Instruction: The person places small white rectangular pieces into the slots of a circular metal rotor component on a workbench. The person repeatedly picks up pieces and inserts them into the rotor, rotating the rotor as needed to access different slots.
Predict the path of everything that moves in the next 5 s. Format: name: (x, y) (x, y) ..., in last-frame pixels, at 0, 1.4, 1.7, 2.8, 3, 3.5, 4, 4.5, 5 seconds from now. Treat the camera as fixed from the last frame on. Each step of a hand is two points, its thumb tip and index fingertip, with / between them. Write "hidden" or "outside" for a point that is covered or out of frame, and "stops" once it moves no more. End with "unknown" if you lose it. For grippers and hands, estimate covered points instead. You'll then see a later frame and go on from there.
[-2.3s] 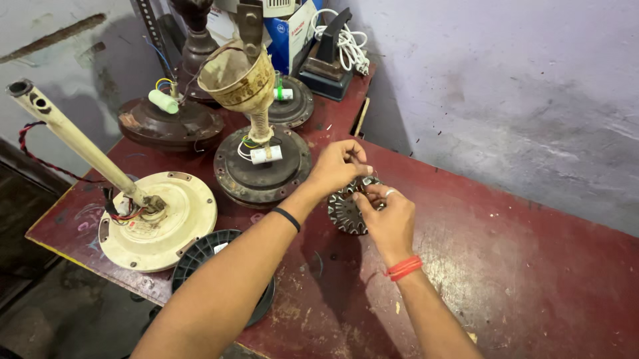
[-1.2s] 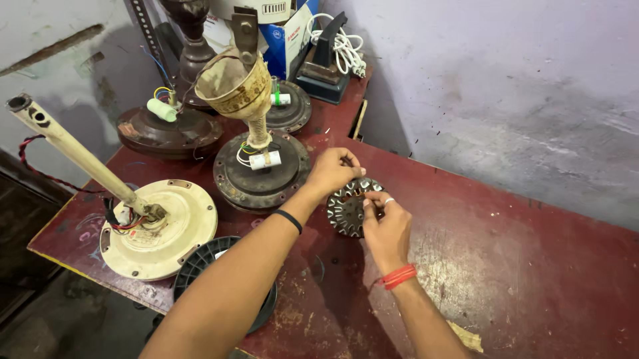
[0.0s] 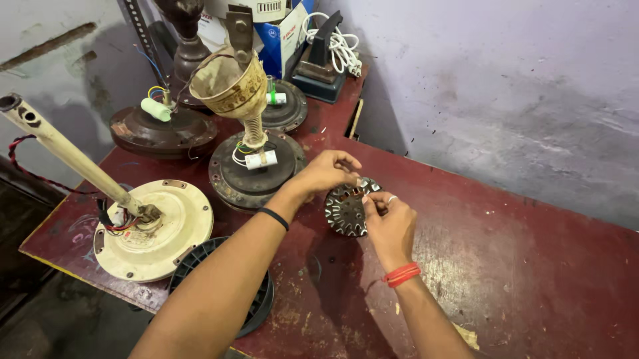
left hand: (358, 183)/(358, 170) (358, 195)/(362, 183) (360, 199)/(359, 180) (361, 197)/(358, 182) (362, 198)/(360, 181) (356, 190)/(361, 182) (357, 194)/(361, 181) (356, 190)/(362, 181) (356, 181)/(362, 174)
right hand: (368, 198)/(369, 199) (376, 241)/(373, 243) (364, 272)/(356, 271) (349, 257)/(358, 228) (350, 247)/(360, 215) (375, 189)/(397, 154) (363, 195)/(367, 181) (365, 189)/(369, 180) (363, 201)/(368, 206)

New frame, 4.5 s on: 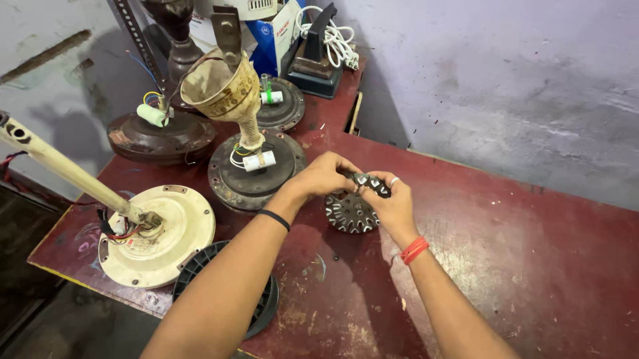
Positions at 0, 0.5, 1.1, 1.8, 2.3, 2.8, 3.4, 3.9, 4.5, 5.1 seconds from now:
left hand: (353, 189)/(360, 179) (353, 180)/(359, 172) (366, 191)/(356, 177) (360, 209)/(364, 202) (360, 185)/(358, 182) (353, 180)/(359, 175) (347, 178)/(364, 170) (349, 180)/(361, 173) (344, 180)/(361, 171) (350, 187)/(362, 183)
right hand: (362, 187)/(366, 178) (360, 200)/(367, 205) (362, 217)/(363, 222) (383, 245)/(384, 251) (378, 193)/(382, 188) (368, 181)/(369, 176) (369, 180)/(368, 174) (362, 187)/(375, 171) (365, 187)/(367, 185) (365, 193)/(369, 191)

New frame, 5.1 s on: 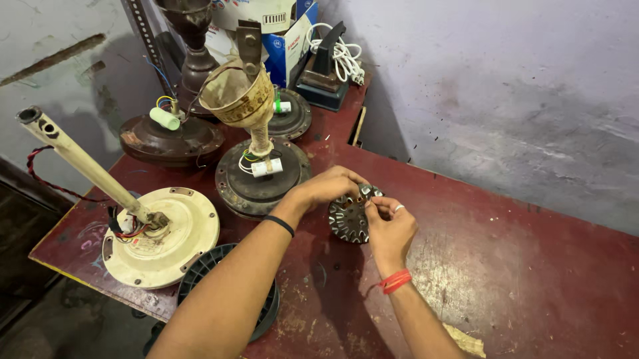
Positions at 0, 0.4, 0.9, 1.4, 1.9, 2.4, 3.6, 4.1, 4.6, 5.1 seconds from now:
left hand: (355, 195)/(367, 192) (354, 204)/(366, 191) (353, 184)/(363, 191) (355, 179)/(360, 192) (351, 179)/(361, 184) (345, 173)/(355, 183) (359, 201)/(358, 202) (363, 203)/(366, 185) (361, 203)/(364, 186) (351, 192)/(349, 164)
right hand: (370, 202)/(373, 200) (369, 211)/(371, 207) (362, 205)/(366, 200) (362, 209)/(366, 203) (361, 202)/(363, 197) (360, 207)/(363, 201) (371, 229)/(368, 223) (366, 249)/(363, 244) (354, 271)/(352, 266) (355, 271)/(355, 269)

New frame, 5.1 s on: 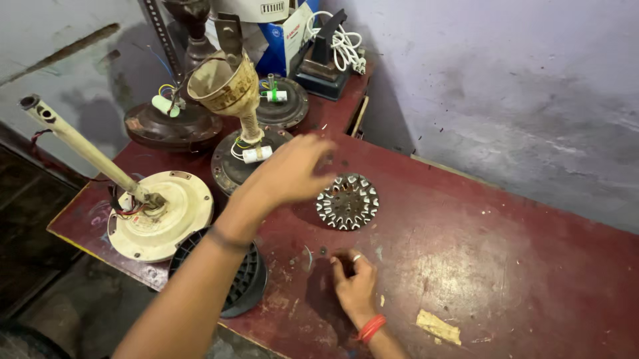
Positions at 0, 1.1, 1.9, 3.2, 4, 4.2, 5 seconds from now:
black plastic wire spool: (215, 271) (219, 259) (217, 261) (213, 274) (215, 275) (208, 262) (193, 259)
left hand: (328, 179)/(328, 151) (244, 301)/(236, 211) (222, 313)/(255, 233) (222, 314)/(232, 224) (234, 312)/(266, 235) (235, 299)/(207, 217) (199, 304)/(236, 237)
right hand: (334, 258)/(334, 255) (298, 255)/(296, 251) (311, 246)/(322, 271) (337, 245)/(344, 267) stops

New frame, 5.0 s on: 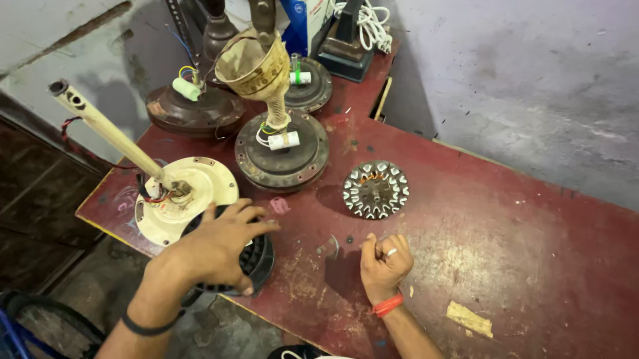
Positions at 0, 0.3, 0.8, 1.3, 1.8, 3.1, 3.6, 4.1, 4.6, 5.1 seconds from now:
left hand: (240, 296)/(271, 229) (292, 241)/(296, 176) (373, 181)/(371, 146) (374, 179)/(378, 161) (359, 184)/(376, 186) (361, 180)/(382, 157) (358, 176)/(372, 156) (366, 177)/(370, 165) (369, 180)/(367, 175) (369, 176)/(367, 176)
right hand: (372, 236)/(380, 259) (406, 236)/(412, 263) (435, 257)/(437, 270) (427, 216)/(437, 208) (381, 205)/(383, 206) (376, 177)/(379, 172) (368, 182)/(371, 176) (371, 184)/(376, 179) (386, 182)/(383, 187) (393, 215)/(389, 220)

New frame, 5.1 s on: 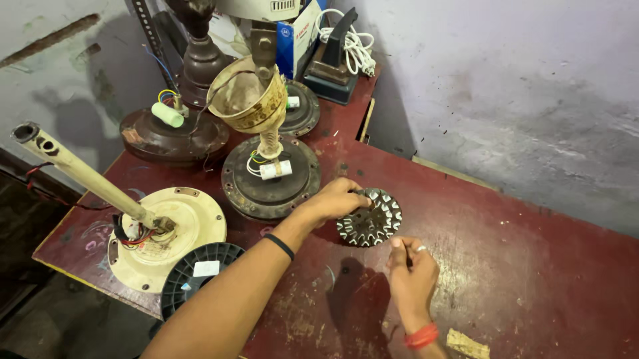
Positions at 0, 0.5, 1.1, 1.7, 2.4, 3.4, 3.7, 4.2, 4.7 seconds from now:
left hand: (369, 202)/(365, 201) (371, 208)/(374, 189) (368, 194)/(373, 189) (374, 205)/(364, 191) (373, 204)/(365, 188) (361, 208)/(373, 184) (358, 212)/(375, 186) (362, 204)/(375, 184) (358, 204)/(380, 185)
right hand: (395, 241)/(391, 246) (364, 297)/(361, 297) (380, 283)/(379, 276) (372, 218)/(373, 221) (389, 194)/(389, 197) (379, 182)/(380, 189) (392, 191)/(393, 184) (394, 212)/(393, 210) (391, 204)/(392, 202)

